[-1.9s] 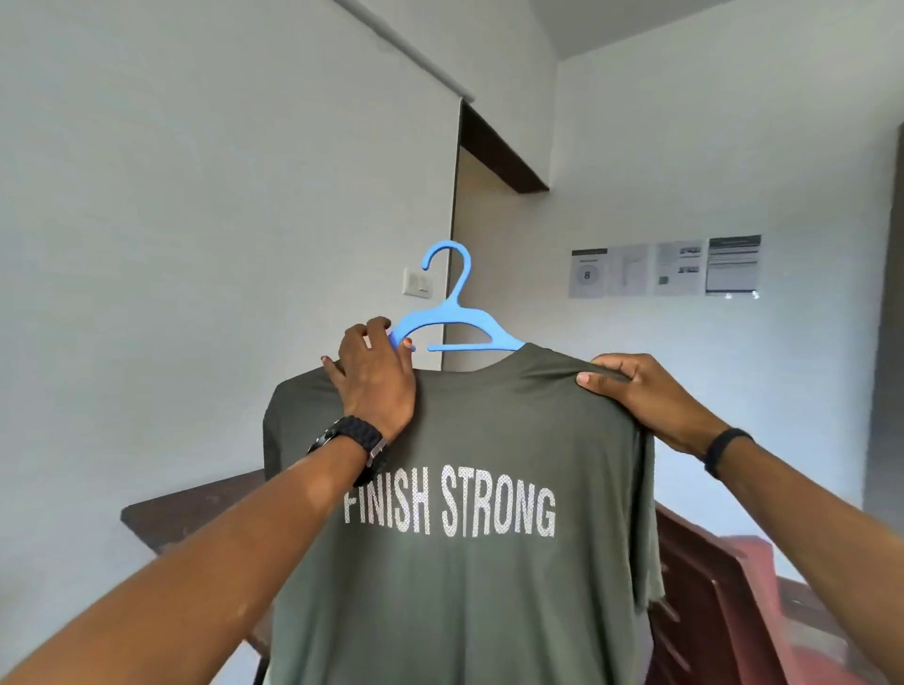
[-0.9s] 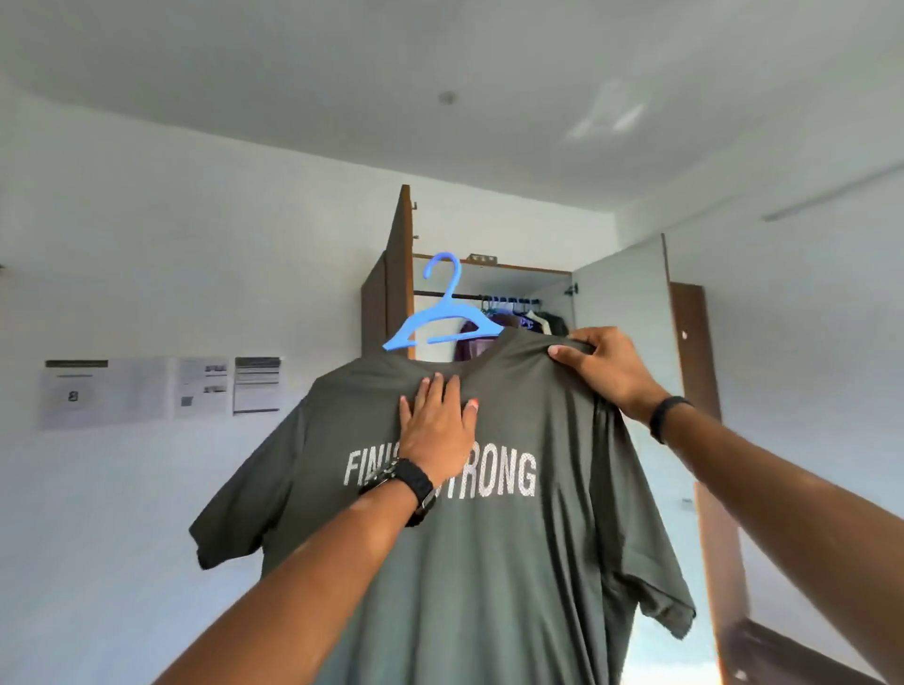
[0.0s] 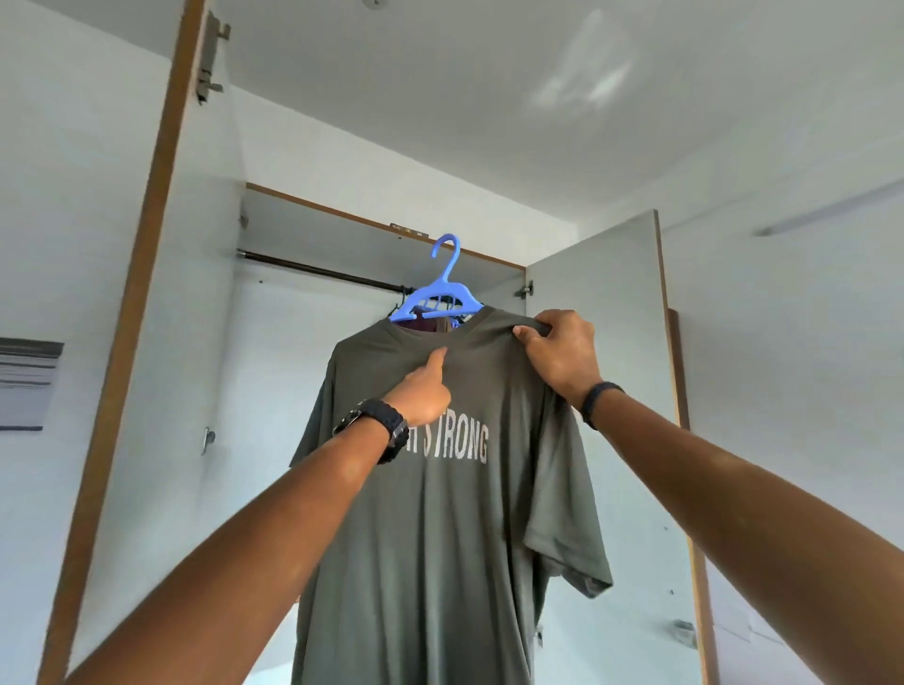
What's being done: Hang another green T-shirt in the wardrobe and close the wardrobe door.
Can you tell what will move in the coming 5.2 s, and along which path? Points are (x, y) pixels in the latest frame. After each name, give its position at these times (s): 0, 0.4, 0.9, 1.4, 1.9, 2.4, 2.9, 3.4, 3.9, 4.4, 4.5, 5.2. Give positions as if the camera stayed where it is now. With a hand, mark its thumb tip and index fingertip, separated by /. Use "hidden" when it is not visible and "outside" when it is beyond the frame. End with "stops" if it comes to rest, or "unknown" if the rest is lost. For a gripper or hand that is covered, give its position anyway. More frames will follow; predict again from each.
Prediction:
green printed T-shirt on blue hanger: (438, 487) (476, 437) (462, 409) (403, 394) (378, 384) (383, 391) (397, 401) (393, 482) stops
wooden wardrobe door with keyed handle: (153, 353) (153, 353) (153, 353) (153, 353) (153, 353) (153, 353) (153, 353) (153, 353) (153, 353) (153, 353) (153, 353) (167, 593)
left hand: (435, 391)/(439, 347) (445, 392)/(445, 359) (463, 408)/(442, 365) (385, 376)/(392, 371) (363, 368)/(366, 366) (378, 376)/(374, 382) (398, 377)/(403, 376) (413, 434)/(416, 427) (380, 577)/(380, 557) outside outside outside
right hand: (520, 326)/(535, 349) (501, 350)/(510, 365) (465, 340)/(470, 350) (426, 330)/(429, 335) (407, 321)/(410, 317) (400, 334)/(412, 322) (406, 364)/(413, 356) (416, 443)/(415, 437) (390, 576)/(387, 569) outside outside outside/(127, 674)

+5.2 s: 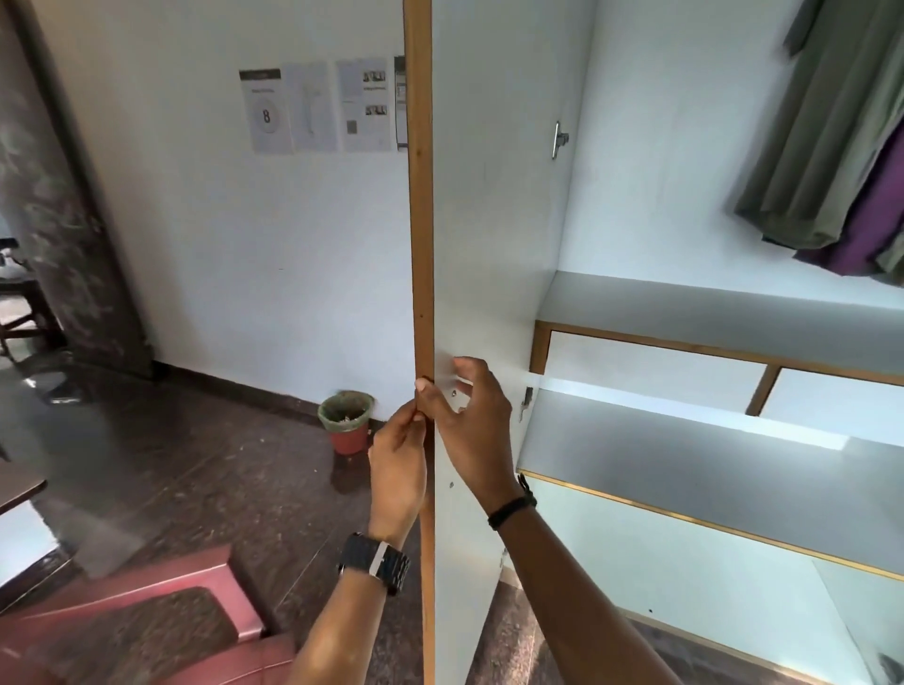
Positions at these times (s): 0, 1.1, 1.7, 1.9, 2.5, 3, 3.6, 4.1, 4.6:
wooden wardrobe door with keyed handle: (473, 297) (683, 257) (679, 237) (685, 233) (704, 233) (779, 283) stops
left hand: (415, 417)/(440, 400) (796, 399)/(807, 367) (799, 350)/(798, 351) (793, 343)/(791, 346) (798, 341)/(797, 315) outside outside outside outside
right hand: (419, 379)/(448, 359) (873, 357)/(846, 350) (846, 308)/(825, 304) (837, 301)/(817, 296) (829, 328)/(822, 324) outside outside outside outside

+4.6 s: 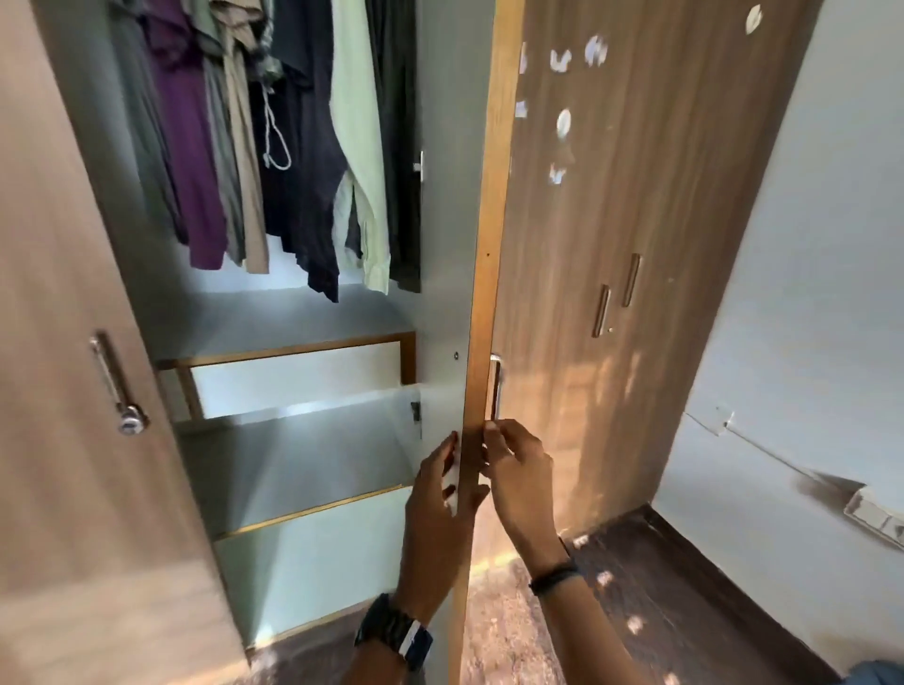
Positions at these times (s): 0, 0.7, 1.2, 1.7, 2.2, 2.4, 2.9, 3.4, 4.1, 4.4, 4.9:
wooden wardrobe door with keyed handle: (78, 410) (78, 410) outside outside outside outside outside outside outside outside hidden
wooden wardrobe door with K mark: (466, 311) (303, 263) (306, 247) (293, 242) (282, 252) (277, 256) (264, 268) (264, 268) (264, 268) (264, 268) hidden
left hand: (489, 483)/(462, 436) (157, 413)/(126, 390) (141, 366)/(92, 347) (142, 352)/(110, 345) (146, 348)/(117, 342) (147, 346)/(117, 344) (152, 350)/(113, 343) (129, 371)/(92, 353) outside outside unknown
right hand: (488, 426)/(470, 436) (179, 370)/(177, 374) (150, 331)/(158, 341) (152, 320)/(166, 332) (155, 318)/(165, 327) (157, 318)/(167, 328) (158, 318)/(166, 327) (157, 350)/(172, 330) outside outside unknown

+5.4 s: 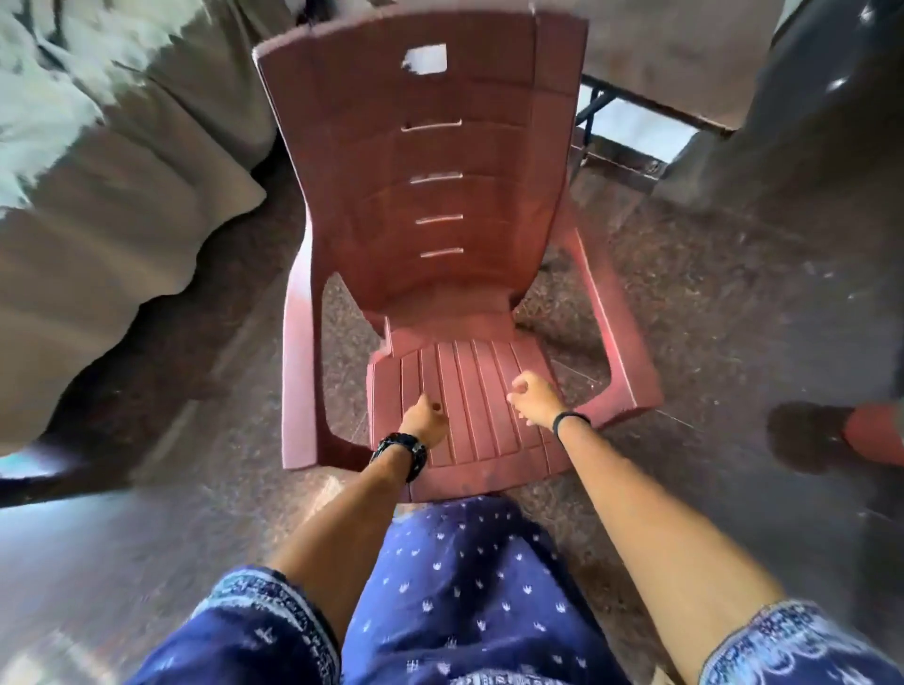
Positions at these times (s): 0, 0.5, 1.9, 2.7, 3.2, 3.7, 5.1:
red plastic armchair: (449, 297) (449, 297) (583, 322) outside outside outside outside
left hand: (436, 418)/(435, 409) (401, 365)/(382, 361) (488, 333)/(474, 351) outside/(835, 427) outside outside outside
right hand: (510, 397)/(512, 390) (524, 370)/(526, 371) (672, 418)/(663, 435) outside outside outside outside

